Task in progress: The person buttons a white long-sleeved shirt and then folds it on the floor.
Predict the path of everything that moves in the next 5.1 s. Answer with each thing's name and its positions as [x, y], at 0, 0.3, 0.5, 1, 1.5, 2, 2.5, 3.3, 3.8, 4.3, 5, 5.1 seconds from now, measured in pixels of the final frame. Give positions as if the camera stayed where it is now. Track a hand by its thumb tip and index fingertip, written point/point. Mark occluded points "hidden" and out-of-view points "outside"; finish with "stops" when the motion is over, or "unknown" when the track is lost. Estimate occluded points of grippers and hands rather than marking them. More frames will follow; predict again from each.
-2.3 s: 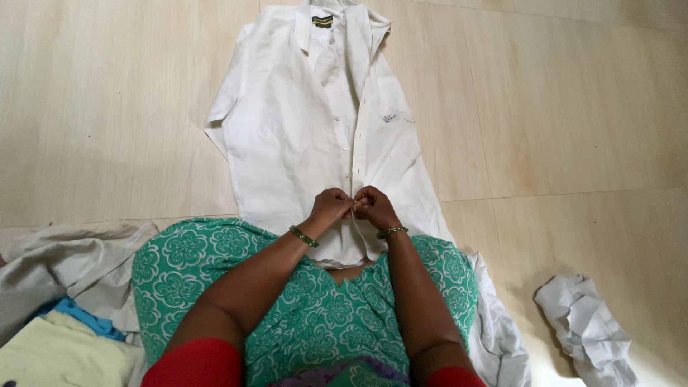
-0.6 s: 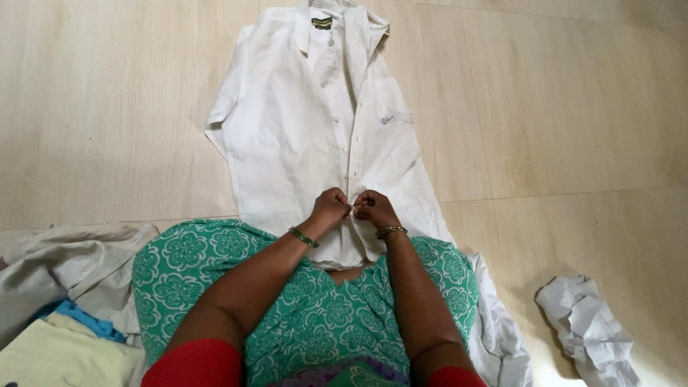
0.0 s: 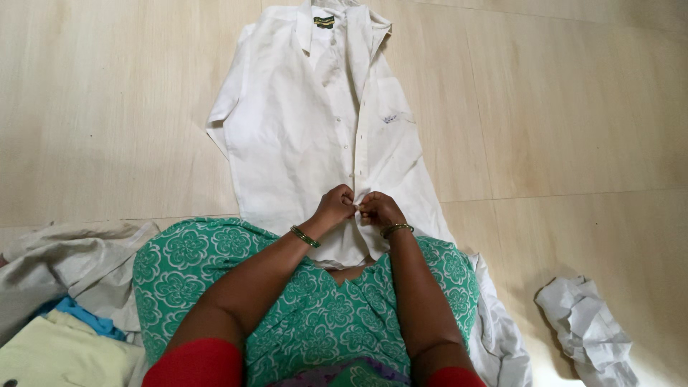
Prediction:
left hand: [356, 208]/[351, 201] [357, 208]/[351, 200] [356, 210]/[352, 202] [359, 221]/[357, 216] [353, 243]/[351, 233] [350, 200]/[352, 194] [338, 211]/[341, 205] [349, 197]/[349, 198] stops
right hand: [365, 206]/[365, 202] [365, 206]/[366, 202] [364, 206]/[366, 203] [355, 194]/[366, 187] [357, 203]/[362, 198] [351, 200]/[356, 198] [359, 199]/[361, 197] [349, 196]/[359, 195] stops

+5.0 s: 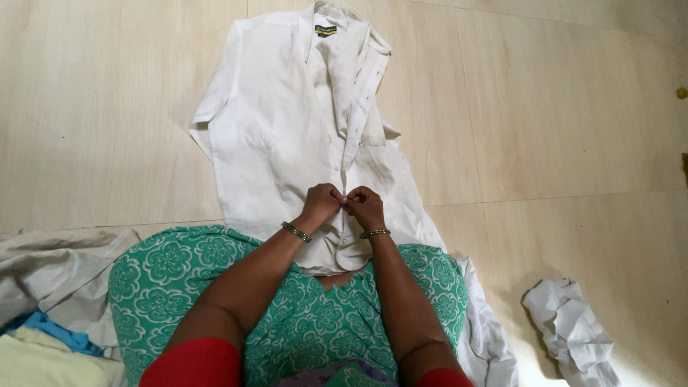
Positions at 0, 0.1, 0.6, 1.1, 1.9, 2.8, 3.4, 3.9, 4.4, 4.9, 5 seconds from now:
white button-up shirt: [313, 142] [313, 142] [315, 142] [314, 144] [315, 143] [315, 144] [316, 145] [320, 150] stops
left hand: [339, 201]/[338, 200] [339, 202]/[338, 201] [340, 203]/[339, 202] [343, 201]/[338, 205] [345, 201]/[335, 203] [345, 200]/[340, 195] [346, 210]/[343, 201] [353, 225]/[349, 218] [353, 229]/[350, 220] stops
right hand: [345, 202]/[349, 199] [346, 201]/[349, 198] [347, 204]/[349, 200] [348, 205]/[348, 202] [348, 205]/[346, 204] [351, 205]/[352, 202] [354, 198]/[355, 198] [354, 196]/[360, 194] [361, 190]/[365, 187] stops

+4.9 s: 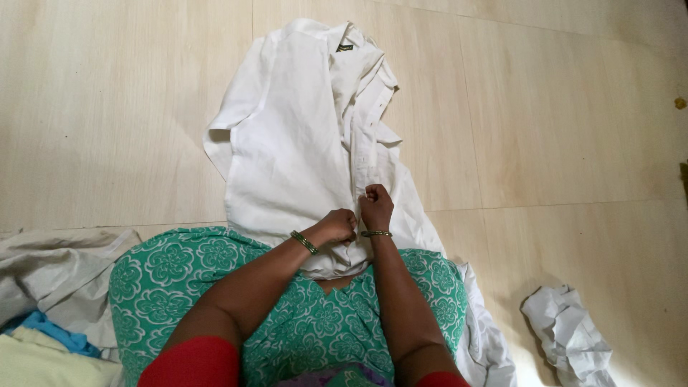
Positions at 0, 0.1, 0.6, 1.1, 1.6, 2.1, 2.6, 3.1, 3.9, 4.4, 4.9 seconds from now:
left hand: [353, 238]/[350, 230] [352, 237]/[350, 229] [340, 214]/[339, 209] [333, 216]/[341, 203] [332, 198]/[337, 195] [336, 193]/[337, 192] [333, 194]/[336, 192] [322, 199]/[325, 201] [329, 200]/[331, 201] stops
right hand: [362, 196]/[366, 192] [362, 196]/[366, 192] [355, 197]/[361, 192] [356, 198]/[360, 193] [349, 201]/[353, 195] [344, 204]/[347, 199] [343, 203]/[346, 199] [340, 203]/[344, 197] [337, 201]/[343, 196] stops

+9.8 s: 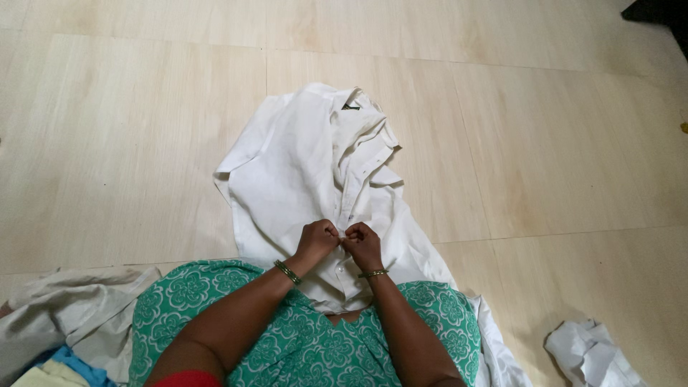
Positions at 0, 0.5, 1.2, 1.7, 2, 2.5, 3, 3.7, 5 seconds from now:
left hand: [338, 238]/[335, 237] [337, 238]/[333, 236] [337, 237]/[335, 236] [336, 238]/[331, 239] [338, 238]/[328, 240] [339, 238]/[335, 234] [340, 248]/[339, 241] [345, 268]/[343, 262] [325, 248]/[329, 236]
right hand: [343, 240]/[348, 234] [343, 238]/[346, 233] [342, 242]/[344, 234] [338, 242]/[341, 238] [342, 242]/[340, 238] [346, 238]/[347, 237] [347, 230]/[353, 226] [356, 228]/[361, 224] [345, 238]/[354, 239]

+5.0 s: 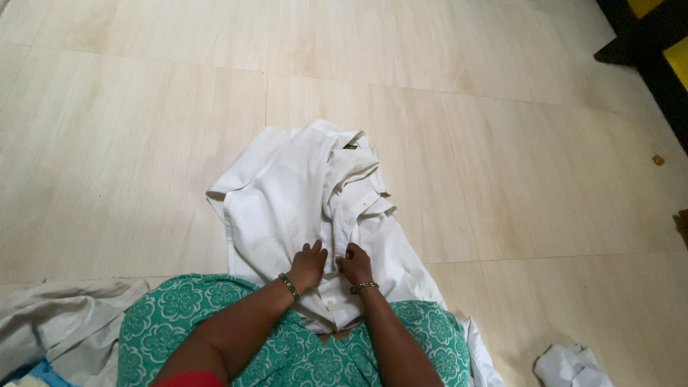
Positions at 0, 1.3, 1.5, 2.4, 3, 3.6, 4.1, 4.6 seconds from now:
left hand: [318, 268]/[322, 256] [338, 250]/[338, 249] [337, 250]/[337, 249] [343, 247]/[334, 251] [340, 249]/[332, 249] [340, 248]/[332, 243] [338, 246]/[337, 238] [339, 246]/[339, 239]

